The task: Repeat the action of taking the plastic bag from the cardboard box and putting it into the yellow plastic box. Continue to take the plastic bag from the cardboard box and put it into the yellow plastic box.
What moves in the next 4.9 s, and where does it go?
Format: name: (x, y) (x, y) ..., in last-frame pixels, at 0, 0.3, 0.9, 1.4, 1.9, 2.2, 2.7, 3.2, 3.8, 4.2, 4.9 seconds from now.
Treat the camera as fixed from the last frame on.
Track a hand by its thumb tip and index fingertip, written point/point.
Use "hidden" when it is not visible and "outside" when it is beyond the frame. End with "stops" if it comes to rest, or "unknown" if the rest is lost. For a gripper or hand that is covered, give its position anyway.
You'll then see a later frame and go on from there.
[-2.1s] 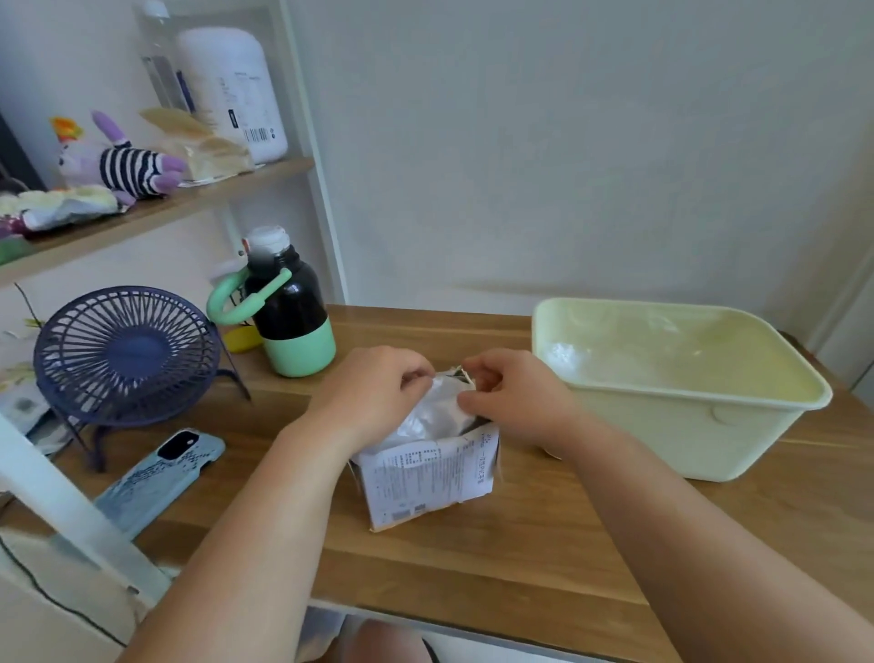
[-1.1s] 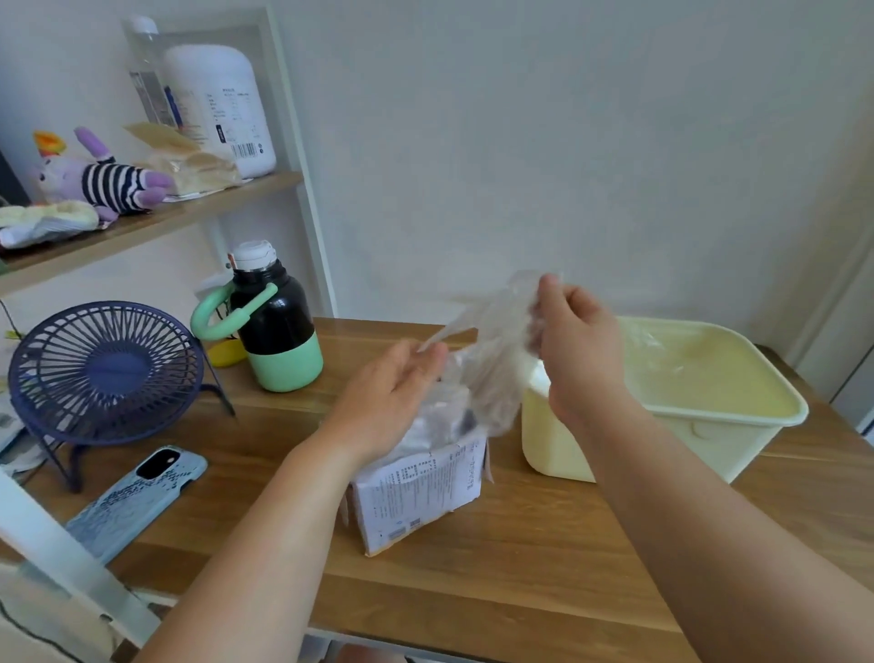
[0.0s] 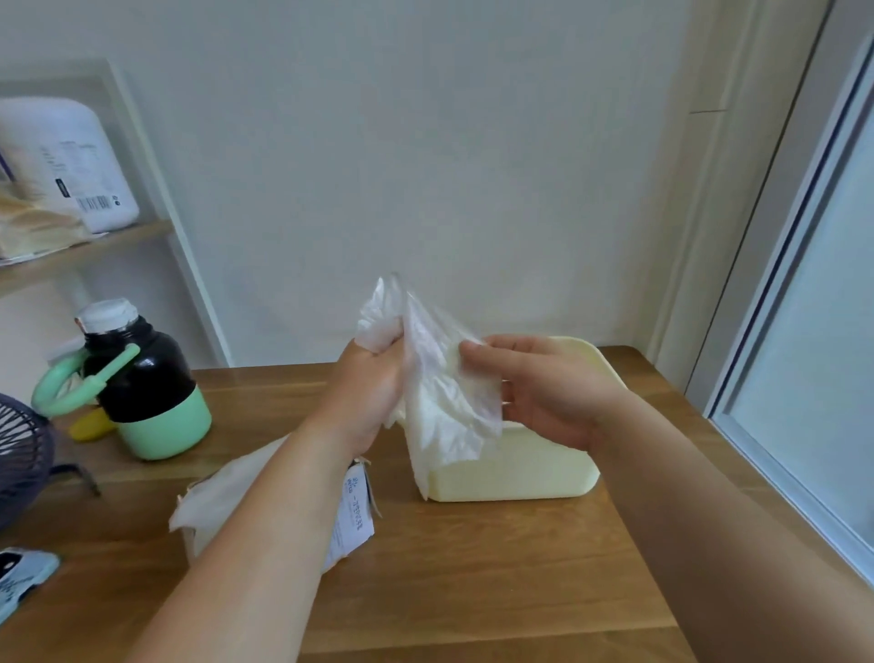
clear plastic glove: (440, 383) (460, 347) (515, 381) (498, 387) (499, 391) (499, 391) hidden hidden hidden hidden hidden
clear plastic glove: hidden hidden hidden hidden hidden hidden hidden (229, 495) (236, 474) (244, 409) (414, 377)
left hand: (421, 334)/(438, 353) (373, 309)/(379, 305) (473, 416)/(493, 383) (500, 370)/(491, 385) (501, 413)/(495, 393) (452, 367)/(454, 364) (289, 442)/(303, 431) (290, 439)/(303, 429) (312, 413)/(298, 388) (336, 417)/(319, 388) (416, 325)/(422, 338)
right hand: (456, 350)/(445, 363) (524, 301)/(525, 304) (548, 366)/(538, 318) (512, 435)/(516, 399) (550, 385)/(525, 378) (523, 323)/(501, 312) (337, 424)/(332, 435) (336, 458)/(314, 428) (317, 414)/(309, 437) (400, 301)/(404, 342) (476, 333)/(478, 303)

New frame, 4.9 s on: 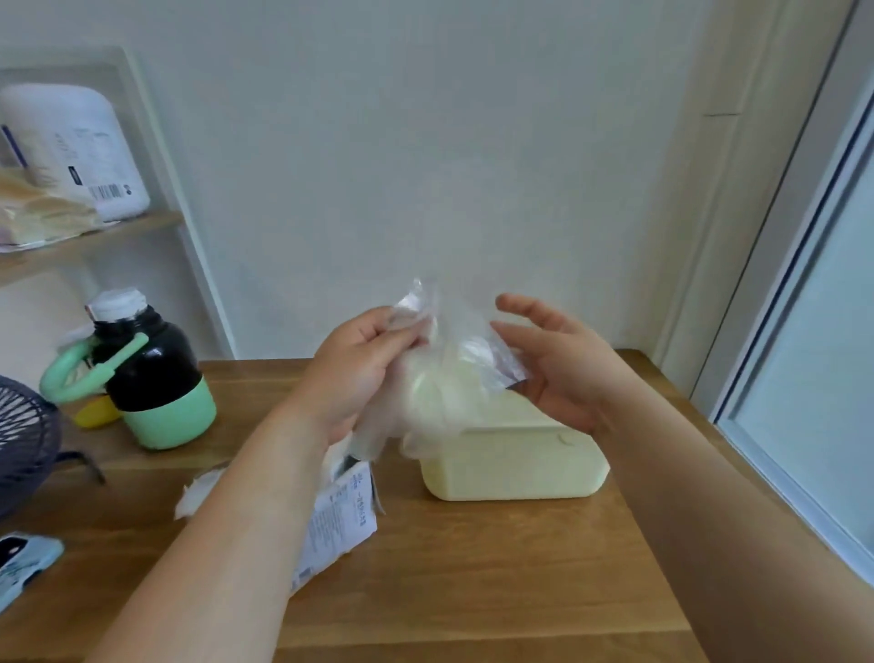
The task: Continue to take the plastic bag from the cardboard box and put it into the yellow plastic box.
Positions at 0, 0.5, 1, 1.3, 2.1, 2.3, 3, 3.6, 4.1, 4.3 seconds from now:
clear plastic glove: (437, 372) (514, 342) (522, 366) (529, 361) (539, 375) (533, 385) (520, 396) (520, 396) hidden hidden
left hand: (428, 321)/(433, 335) (524, 373)/(518, 350) (496, 433)/(488, 405) (504, 420)/(464, 429) (494, 436)/(496, 414) (481, 441)/(491, 405) (496, 368)/(503, 370) (447, 359)/(459, 351) (281, 440)/(300, 422) (287, 437)/(306, 429)
right hand: (487, 332)/(490, 302) (562, 364)/(554, 327) (571, 406)/(560, 400) (578, 387)/(576, 382) (552, 366)/(533, 349) (572, 413)/(576, 428) (577, 355)/(574, 377) (512, 334)/(513, 367) (330, 432)/(322, 413) (336, 446)/(322, 410)

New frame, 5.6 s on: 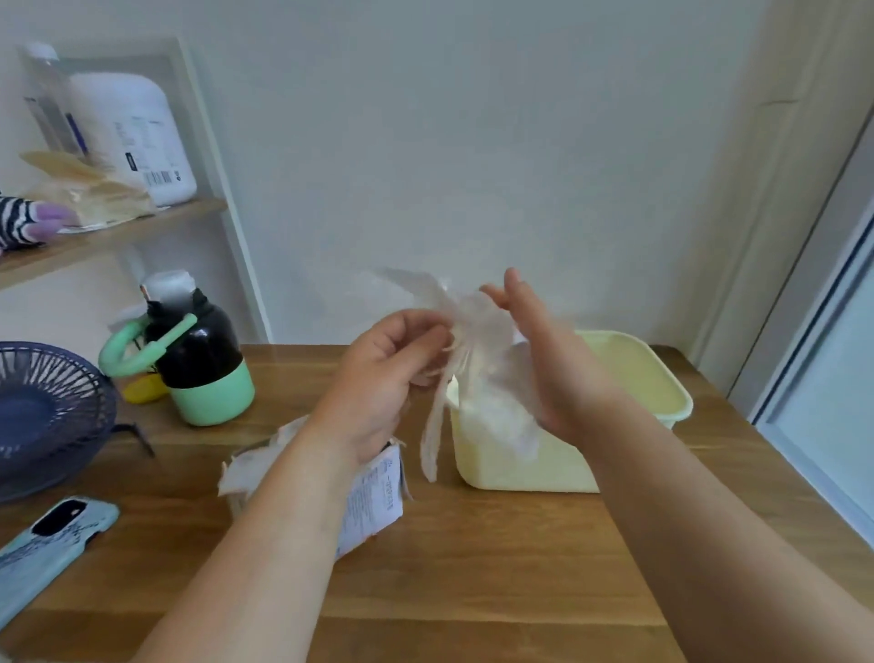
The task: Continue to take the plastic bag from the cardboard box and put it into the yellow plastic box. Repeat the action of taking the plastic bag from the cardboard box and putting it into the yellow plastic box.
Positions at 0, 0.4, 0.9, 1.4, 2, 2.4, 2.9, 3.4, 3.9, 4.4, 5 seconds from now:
clear plastic glove: (478, 362) (496, 358) (539, 377) (546, 389) (532, 385) hidden hidden hidden hidden hidden hidden
clear plastic glove: hidden hidden hidden hidden hidden hidden (298, 456) (306, 409) (375, 388) (508, 331) (537, 322)
left hand: (447, 336)/(455, 327) (451, 319)/(450, 308) (541, 392)/(535, 383) (507, 415)/(529, 394) (494, 350)/(503, 348) (356, 392)/(365, 375) (331, 404)/(346, 400) (376, 429)/(332, 369) (413, 327)/(441, 352) (437, 303)/(457, 317) (426, 289)/(395, 273)
right hand: (494, 280)/(460, 309) (556, 312)/(560, 287) (602, 378)/(572, 343) (592, 382)/(579, 364) (579, 341)/(555, 334) (423, 369)/(406, 367) (370, 428)/(355, 393) (365, 369)/(357, 389) (423, 292)/(423, 322) (552, 290)/(563, 271) (590, 317)/(583, 284)

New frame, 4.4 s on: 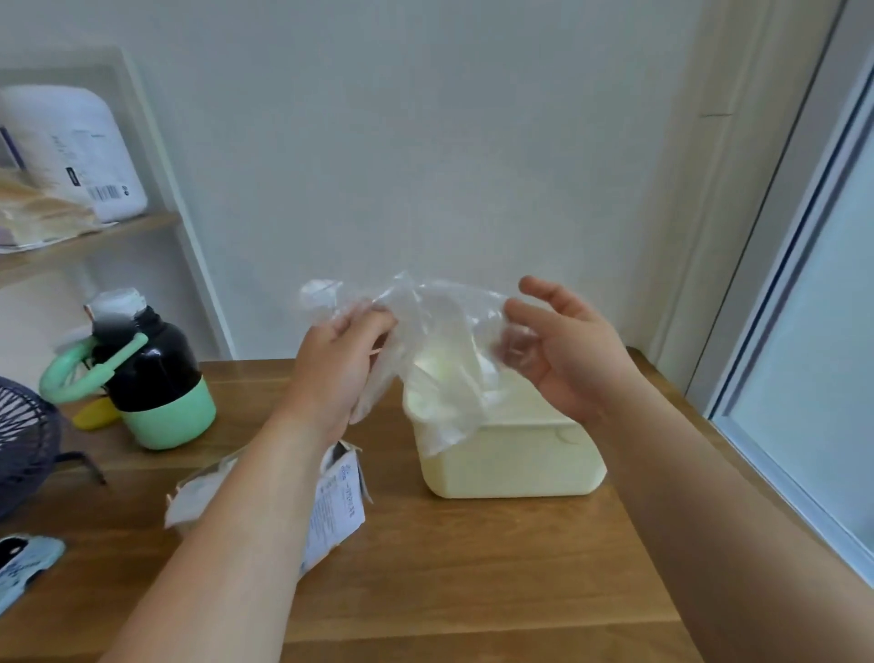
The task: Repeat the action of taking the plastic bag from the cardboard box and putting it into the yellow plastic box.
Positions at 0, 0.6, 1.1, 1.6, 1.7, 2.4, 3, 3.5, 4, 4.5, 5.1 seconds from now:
clear plastic glove: (430, 349) (474, 335) (534, 369) (538, 372) (522, 380) (522, 380) hidden hidden hidden hidden hidden
clear plastic glove: hidden hidden hidden hidden hidden hidden (292, 462) (284, 471) (298, 429) (370, 382) (384, 385)
left hand: (391, 315)/(409, 329) (383, 301)/(352, 285) (516, 406)/(510, 391) (490, 413)/(501, 398) (502, 385)/(504, 378) (448, 353)/(463, 347) (263, 432)/(280, 438) (302, 419)/(303, 410) (241, 393)/(269, 407) (349, 377)/(354, 388) (325, 362)/(341, 377)
right hand: (503, 299)/(513, 280) (543, 323)/(536, 292) (574, 389)/(571, 362) (568, 324)/(557, 324) (548, 323)/(550, 353) (523, 316)/(513, 335) (324, 429)/(312, 404) (295, 428)/(288, 439) (321, 366)/(318, 389) (403, 322)/(404, 350) (442, 339)/(437, 338)

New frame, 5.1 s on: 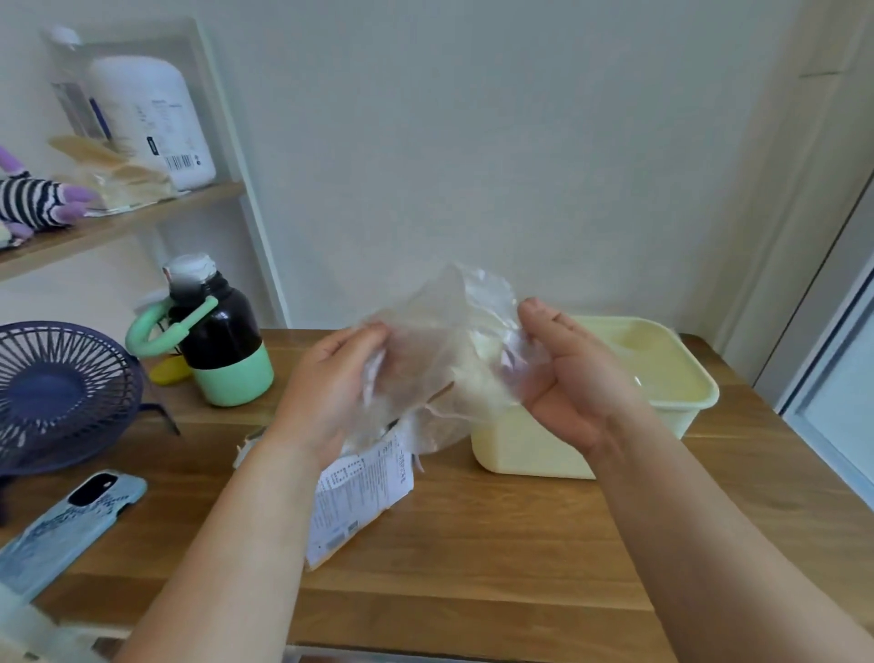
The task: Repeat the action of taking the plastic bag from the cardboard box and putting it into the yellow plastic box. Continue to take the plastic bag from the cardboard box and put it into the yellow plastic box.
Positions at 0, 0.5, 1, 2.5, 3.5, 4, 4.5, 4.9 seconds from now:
clear plastic glove: (444, 355) (557, 326) (583, 371) (587, 366) (587, 366) (587, 366) hidden hidden
clear plastic glove: hidden hidden hidden hidden (346, 428) (422, 345) (482, 355) (520, 369)
left hand: (388, 328)/(404, 344) (508, 278)/(501, 250) (593, 390)/(565, 375) (371, 376)/(383, 375) (365, 386)/(374, 363) (389, 391)/(367, 368) (478, 325)/(495, 318) (522, 335)/(534, 329)
right hand: (511, 309)/(502, 309) (638, 308)/(629, 277) (656, 332)/(629, 308) (468, 362)/(447, 350) (356, 389)/(364, 409) (464, 282)/(464, 309) (545, 267)/(498, 301) (572, 307)/(530, 327)

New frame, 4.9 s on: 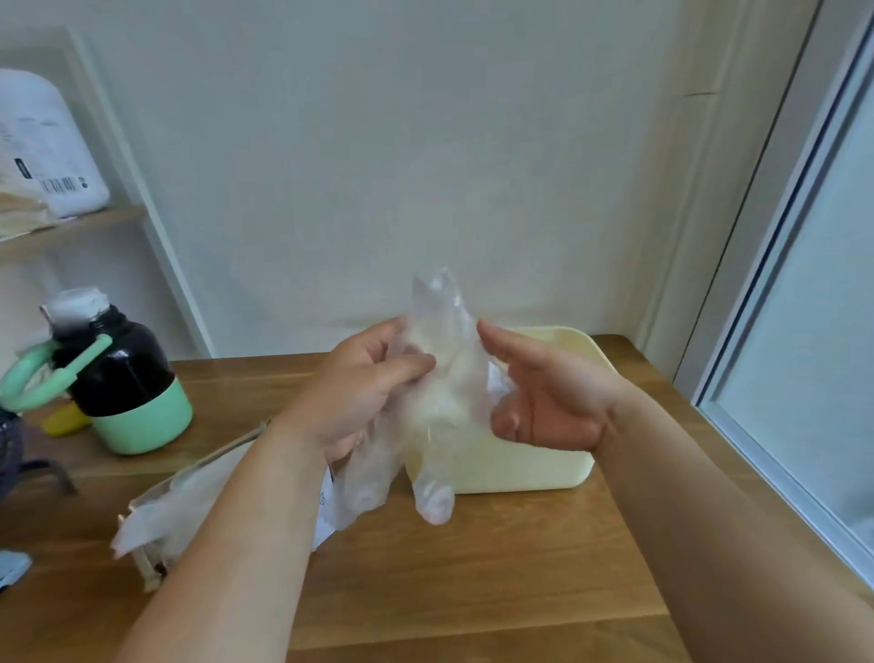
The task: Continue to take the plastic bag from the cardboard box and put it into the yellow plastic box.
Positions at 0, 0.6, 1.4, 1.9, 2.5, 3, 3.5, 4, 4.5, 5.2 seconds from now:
clear plastic glove: (430, 396) (437, 370) (506, 378) (506, 372) (449, 392) (449, 392) (449, 392) (449, 392) hidden hidden
clear plastic glove: hidden hidden hidden hidden hidden (261, 476) (272, 457) (357, 386) (432, 392) (493, 373)
left hand: (436, 358)/(446, 351) (431, 336)/(441, 334) (492, 412)/(490, 407) (493, 394)/(479, 371) (254, 397)/(276, 387) (231, 444)/(255, 435) (298, 427)/(270, 365) (329, 426)/(300, 363) (400, 353)/(429, 338) (494, 395)/(489, 378)
right hand: (475, 330)/(439, 351) (490, 329)/(473, 307) (546, 365)/(527, 310) (540, 352)/(528, 340) (339, 398)/(330, 391) (289, 445)/(281, 408) (279, 418)/(256, 432) (404, 285)/(406, 321) (445, 314)/(407, 341) (544, 354)/(522, 317)

